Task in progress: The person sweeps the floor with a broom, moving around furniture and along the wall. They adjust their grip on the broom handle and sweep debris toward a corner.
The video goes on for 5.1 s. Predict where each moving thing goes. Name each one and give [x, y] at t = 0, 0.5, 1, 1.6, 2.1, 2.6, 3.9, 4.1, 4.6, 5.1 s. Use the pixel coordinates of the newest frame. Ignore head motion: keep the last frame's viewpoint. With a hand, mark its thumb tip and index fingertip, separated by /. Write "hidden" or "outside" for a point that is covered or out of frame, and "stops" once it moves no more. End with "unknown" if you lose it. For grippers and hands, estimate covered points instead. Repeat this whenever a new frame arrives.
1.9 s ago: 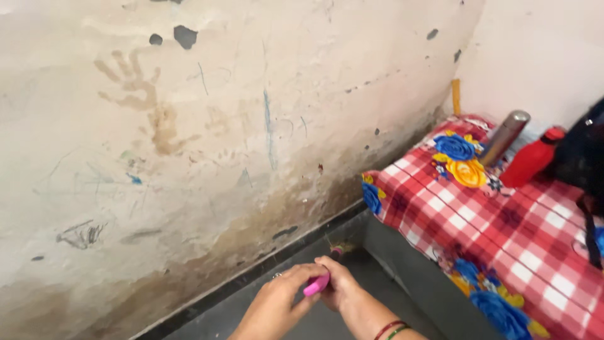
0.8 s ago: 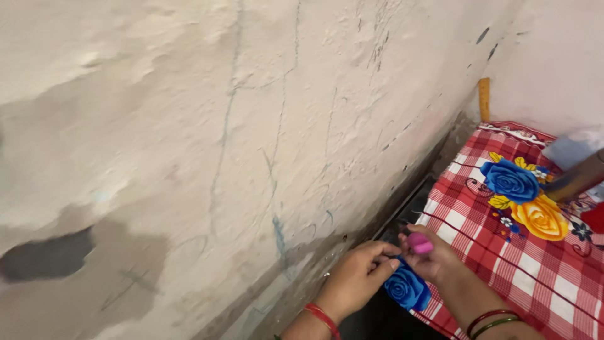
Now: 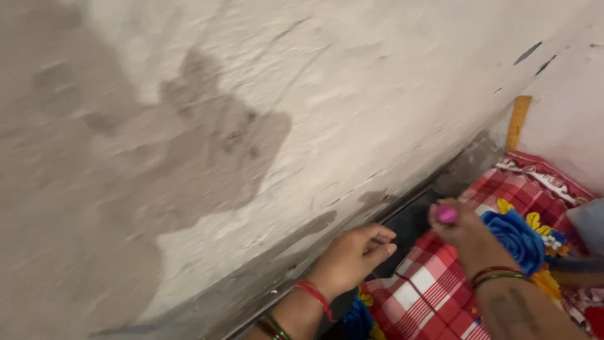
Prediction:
grass broom with pink grip: [442, 212] [454, 254] [470, 221] [460, 214] [428, 243] [364, 315] outside outside outside [301, 339]
left hand: [394, 252]/[392, 240] [392, 245]/[389, 237] [410, 230]/[406, 220] [410, 235]/[405, 226] [390, 257]/[384, 247] [343, 304]/[348, 288] outside outside outside outside
right hand: [441, 202]/[443, 204] [470, 270]/[467, 271] [477, 236]/[473, 240] [474, 219]/[479, 226] [431, 252]/[437, 254] [350, 307]/[357, 302] outside outside outside outside

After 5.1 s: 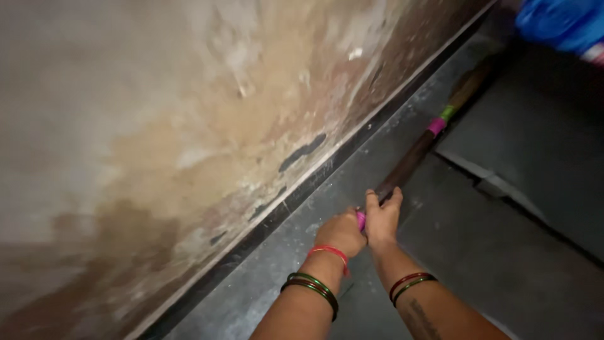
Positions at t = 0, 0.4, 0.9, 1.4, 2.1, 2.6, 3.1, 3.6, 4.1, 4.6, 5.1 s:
grass broom with pink grip: [422, 144] [415, 157] [423, 158] [401, 155] [437, 169] [438, 172] [407, 211] [336, 244] [381, 235] [399, 246] [352, 286]
left hand: [364, 237]/[354, 211] [368, 227]/[353, 221] [377, 227]/[371, 220] [342, 235]/[341, 219] [385, 221]/[387, 212] [356, 230]/[359, 219] [308, 282]/[312, 267] outside/[217, 328] [298, 304]/[301, 292] [279, 334]/[282, 309] outside
right hand: [370, 192]/[394, 186] [370, 213]/[386, 195] [376, 227]/[375, 213] [364, 219]/[360, 209] [392, 190]/[386, 184] [379, 199]/[378, 187] [383, 240]/[378, 217] [315, 271]/[313, 249] [341, 276]/[332, 245] [370, 271]/[372, 244] [335, 311]/[332, 287]

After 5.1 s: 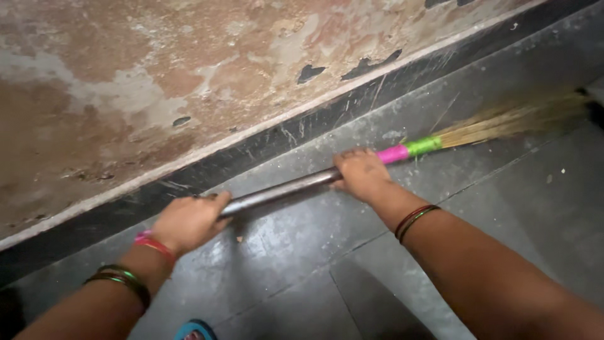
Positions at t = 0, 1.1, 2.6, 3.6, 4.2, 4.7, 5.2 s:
grass broom with pink grip: [363, 164] [420, 115] [531, 105] [558, 125] [550, 127] [510, 100] outside
left hand: [229, 222]/[224, 205] [317, 188]/[309, 174] [429, 166]/[424, 154] [483, 168]/[483, 161] [434, 153]/[435, 149] [355, 133]/[361, 129] outside
right hand: [332, 187]/[339, 165] [385, 149]/[379, 120] [466, 125]/[473, 113] [494, 122]/[501, 112] [477, 133]/[484, 123] [409, 118]/[410, 116] [429, 19]/[428, 29]

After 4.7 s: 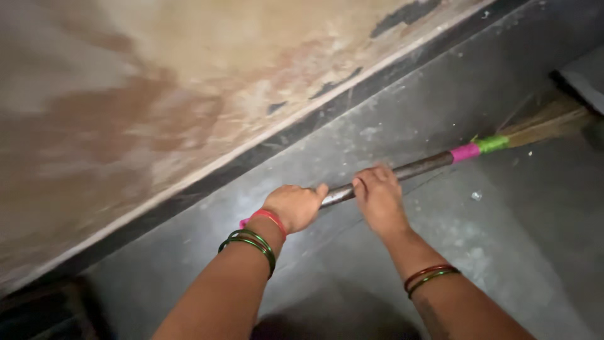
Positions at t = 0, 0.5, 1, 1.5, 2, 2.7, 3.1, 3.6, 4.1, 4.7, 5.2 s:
grass broom with pink grip: [432, 162] [399, 161] [435, 188] [591, 204] [570, 250] [505, 290] [568, 276] [492, 163] [430, 231] [351, 298] outside
left hand: [309, 207]/[315, 198] [254, 170]/[272, 157] [529, 261]/[510, 143] unknown
right hand: [355, 181]/[356, 177] [332, 148]/[339, 144] [429, 155]/[388, 154] outside/[597, 259] [576, 319]/[573, 321] outside outside [494, 219]/[480, 230] [417, 269]/[402, 275] outside outside

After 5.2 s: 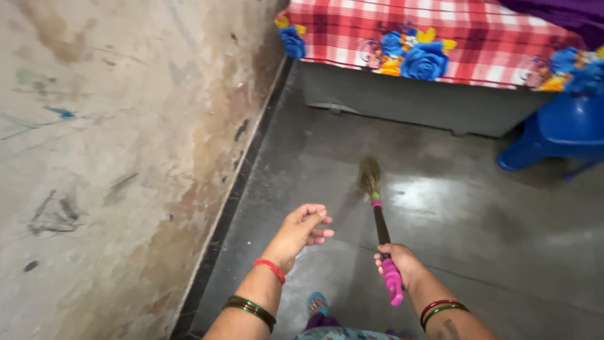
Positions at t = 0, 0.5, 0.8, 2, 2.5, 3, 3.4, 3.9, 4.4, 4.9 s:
grass broom with pink grip: [379, 219] [509, 281] outside outside [553, 294] [462, 233] [368, 229] [359, 185] [366, 160] [394, 125]
left hand: [320, 213]/[325, 211] [431, 235]/[430, 235] [475, 253]/[473, 253] [473, 241]/[470, 240] [466, 239]/[464, 238] [402, 240]/[403, 239] [276, 228]/[283, 225] [250, 201]/[259, 199] [278, 156]/[283, 157] [304, 125]/[307, 127]
right hand: [381, 248]/[380, 254] [495, 292]/[493, 298] outside outside [556, 280]/[554, 280] [471, 266]/[470, 267] [401, 264]/[400, 252] [403, 219]/[406, 211] [424, 173]/[416, 167] [431, 137]/[428, 132]

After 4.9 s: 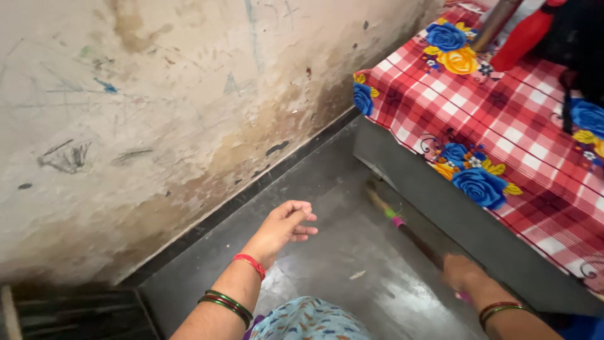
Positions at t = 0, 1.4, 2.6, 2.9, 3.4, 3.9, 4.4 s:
grass broom with pink grip: [413, 237] [385, 210] [358, 166] [366, 165] [372, 162] [371, 168] [371, 179]
left hand: [304, 209]/[309, 209] [269, 160]/[275, 160] [268, 153]/[273, 155] [274, 152]/[278, 153] [279, 152]/[282, 153] [286, 153]/[288, 154] [293, 156]/[295, 157]
right hand: [443, 274]/[445, 266] [407, 248]/[412, 249] [389, 189]/[386, 185] [415, 179]/[404, 169] [410, 177]/[409, 174] [431, 171]/[423, 167] [428, 184]/[417, 178]

